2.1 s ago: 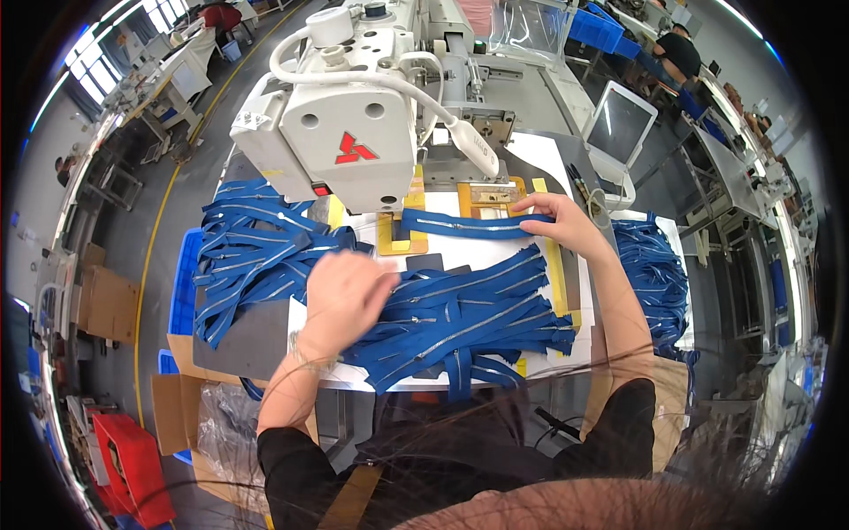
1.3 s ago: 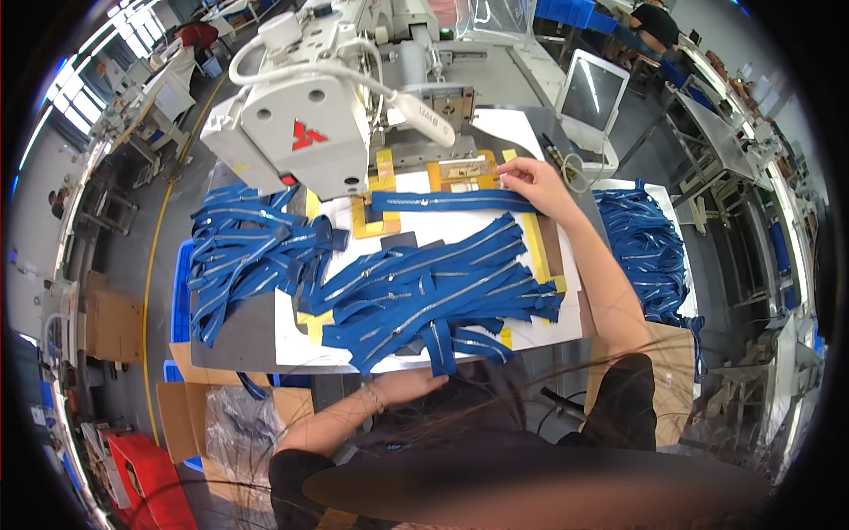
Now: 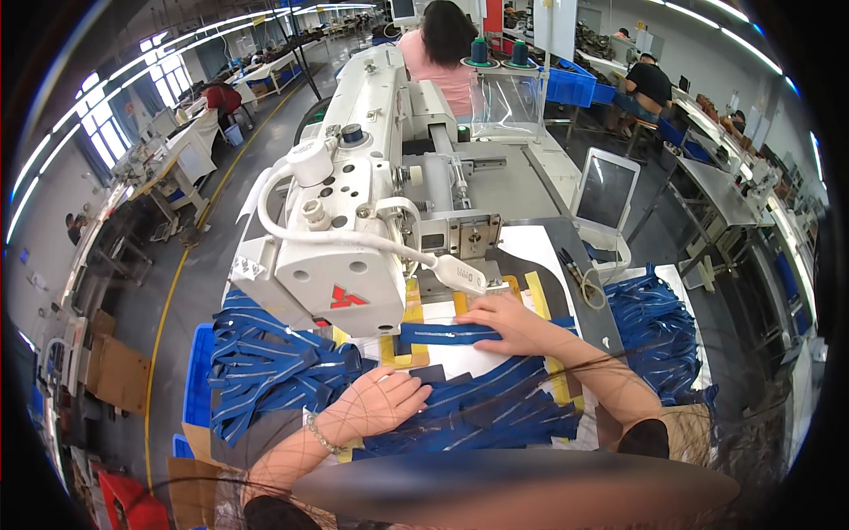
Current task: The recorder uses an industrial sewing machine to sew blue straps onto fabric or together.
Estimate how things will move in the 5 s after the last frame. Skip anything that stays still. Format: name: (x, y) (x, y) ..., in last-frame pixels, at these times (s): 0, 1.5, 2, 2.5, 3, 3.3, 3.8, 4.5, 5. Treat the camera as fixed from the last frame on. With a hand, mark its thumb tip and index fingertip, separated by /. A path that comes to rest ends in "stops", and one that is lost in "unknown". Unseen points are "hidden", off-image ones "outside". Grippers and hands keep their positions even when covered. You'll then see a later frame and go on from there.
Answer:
blue zipper strip: (486, 331) (469, 332) (487, 332) (489, 330) stops
left hand: (416, 407)/(430, 391) (380, 405)/(394, 394) (375, 401)/(391, 395) (382, 388)/(401, 387) (408, 421)/(419, 408) (425, 433)/(429, 392) (422, 433)/(424, 388) (422, 431)/(423, 388) (426, 426)/(424, 384)
right hand: (480, 344)/(465, 322) (423, 308)/(423, 289) (473, 366)/(464, 353) (474, 355)/(459, 347) (468, 359)/(455, 352) stops

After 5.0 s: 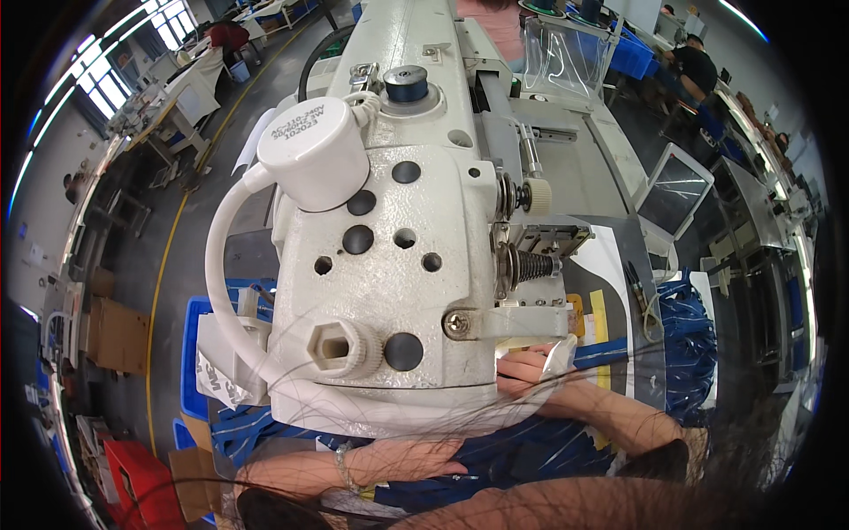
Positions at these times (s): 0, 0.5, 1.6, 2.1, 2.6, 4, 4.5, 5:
left hand: (453, 454)/(455, 408) (450, 453)/(451, 406) (465, 459)/(465, 413) (419, 410)/(427, 386) (426, 410)/(438, 379) (432, 402)/(436, 378) (429, 401)/(423, 373) (429, 396)/(432, 368)
right hand: (511, 390)/(497, 385) (508, 393)/(496, 380) (499, 395)/(475, 384) (498, 395)/(477, 383) (495, 394)/(476, 385) (488, 395)/(455, 379) (481, 395)/(452, 380) (480, 392)/(451, 376)

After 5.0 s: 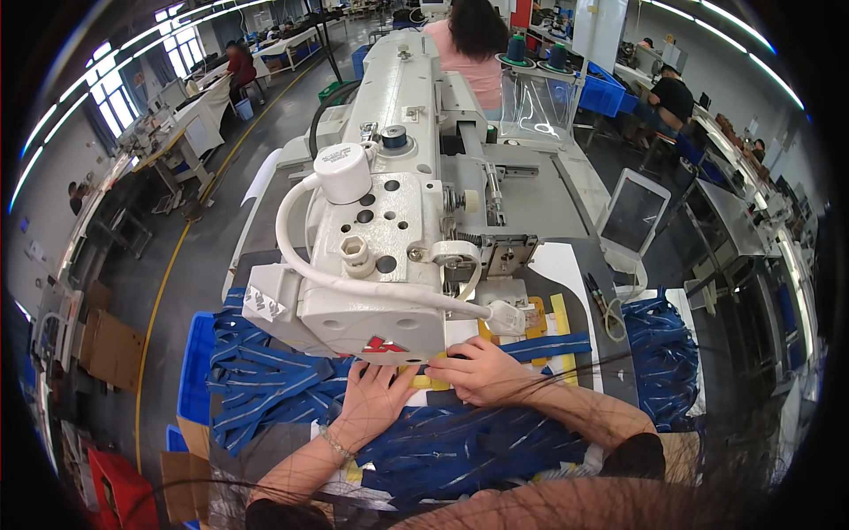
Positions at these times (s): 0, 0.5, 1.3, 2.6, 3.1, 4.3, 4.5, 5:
blue zipper strip: (504, 351) (501, 353) (501, 352) (501, 336) (505, 340) (503, 359) (503, 373) hidden
left hand: (413, 393)/(415, 367) (412, 392)/(415, 365) (410, 392)/(410, 366) (392, 360)/(387, 334) (350, 377)/(343, 353) (345, 372)/(337, 354) (344, 375)/(338, 357) (424, 418)/(435, 383)
right hand: (459, 391)/(432, 373) (459, 390)/(431, 372) (460, 385)/(437, 370) (462, 360)/(444, 354) (464, 372)/(444, 362) (460, 362)/(467, 351) (451, 373)/(467, 364) (463, 467)/(480, 456)

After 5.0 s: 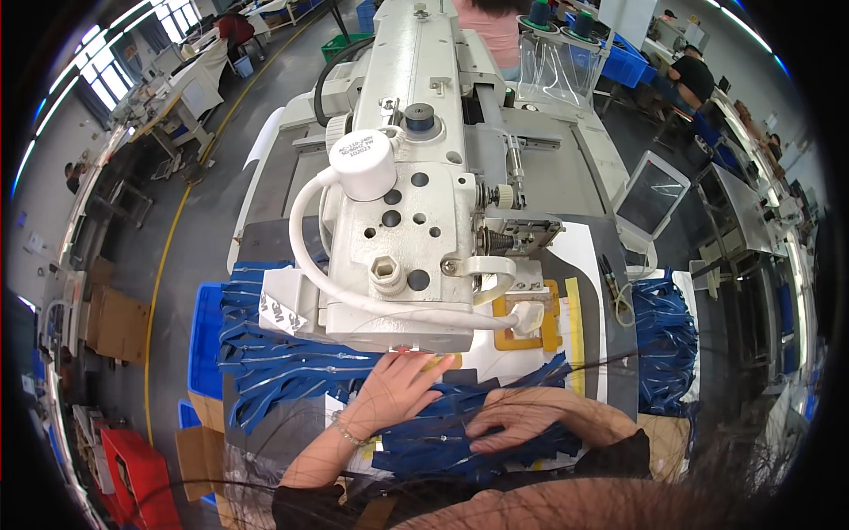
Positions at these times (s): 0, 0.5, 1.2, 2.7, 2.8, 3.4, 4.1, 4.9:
blue zipper strip: hidden (458, 436) (454, 424) (443, 421) (445, 420) (440, 421) (461, 422) (447, 414)
left hand: (436, 394)/(448, 361) (428, 416)/(413, 413) (432, 401)/(413, 409) (432, 417)/(420, 412) (432, 419)/(420, 412) (422, 428)/(405, 427) (450, 440)/(444, 416) (413, 397)/(413, 403)
right hand: (474, 448)/(489, 436) (471, 447)/(471, 450) (437, 406)/(434, 417) (451, 368)/(449, 340) (449, 367)/(448, 343) (426, 429)/(418, 416) (453, 405)/(467, 407) (458, 406)/(449, 398)

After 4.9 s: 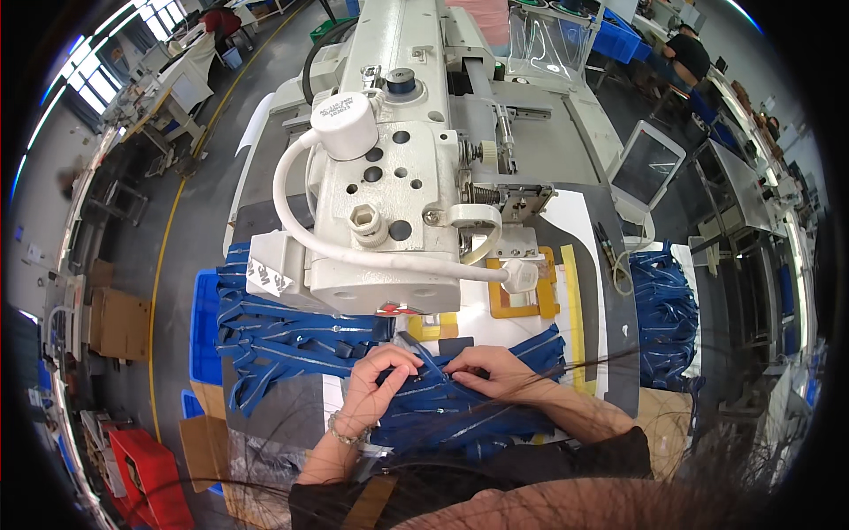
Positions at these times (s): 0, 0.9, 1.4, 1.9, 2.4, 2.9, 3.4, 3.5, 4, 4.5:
blue zipper strip: (447, 388) (435, 384) (436, 383) (443, 386) (396, 373) (344, 373) stops
blue zipper strip: hidden hidden hidden hidden (485, 373) (479, 373) (481, 374) (478, 376) (473, 385) (469, 380)
left hand: (411, 370)/(411, 376) (409, 375)/(405, 378) (418, 378)/(409, 379) (437, 398)/(438, 386) (416, 408)/(444, 390) (313, 427)/(312, 392) (425, 411)/(442, 388) (448, 406)/(476, 385) (453, 393)/(465, 377) (458, 376)/(450, 360)
right hand: (457, 379)/(448, 371) (466, 360)/(472, 344) (468, 368)/(469, 354) (485, 371)/(486, 352) (533, 394)/(528, 364) (526, 390)/(525, 366) (529, 379)/(531, 368) (513, 390)/(516, 379) (468, 368)/(472, 368) (461, 347)/(465, 351)

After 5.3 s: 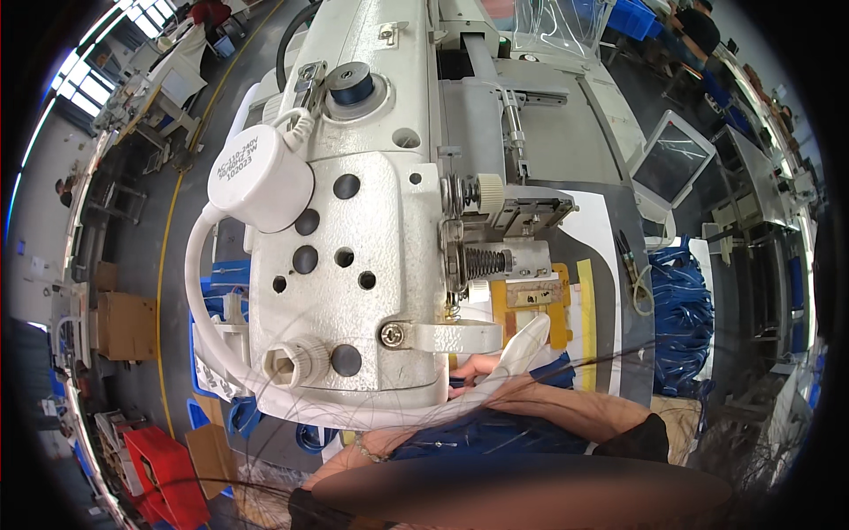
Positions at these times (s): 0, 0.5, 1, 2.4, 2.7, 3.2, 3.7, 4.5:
small dark fabric tab: (456, 382) (453, 384) (450, 386) (445, 380) (442, 383) (440, 384) stops
blue zipper strip: (471, 419) (457, 414) (462, 420) (454, 414) (448, 412) (444, 414) stops
left hand: (442, 392)/(434, 375) (454, 390)/(448, 380) (443, 406)/(440, 392) (442, 389)/(433, 385) (441, 392)/(429, 388) stops

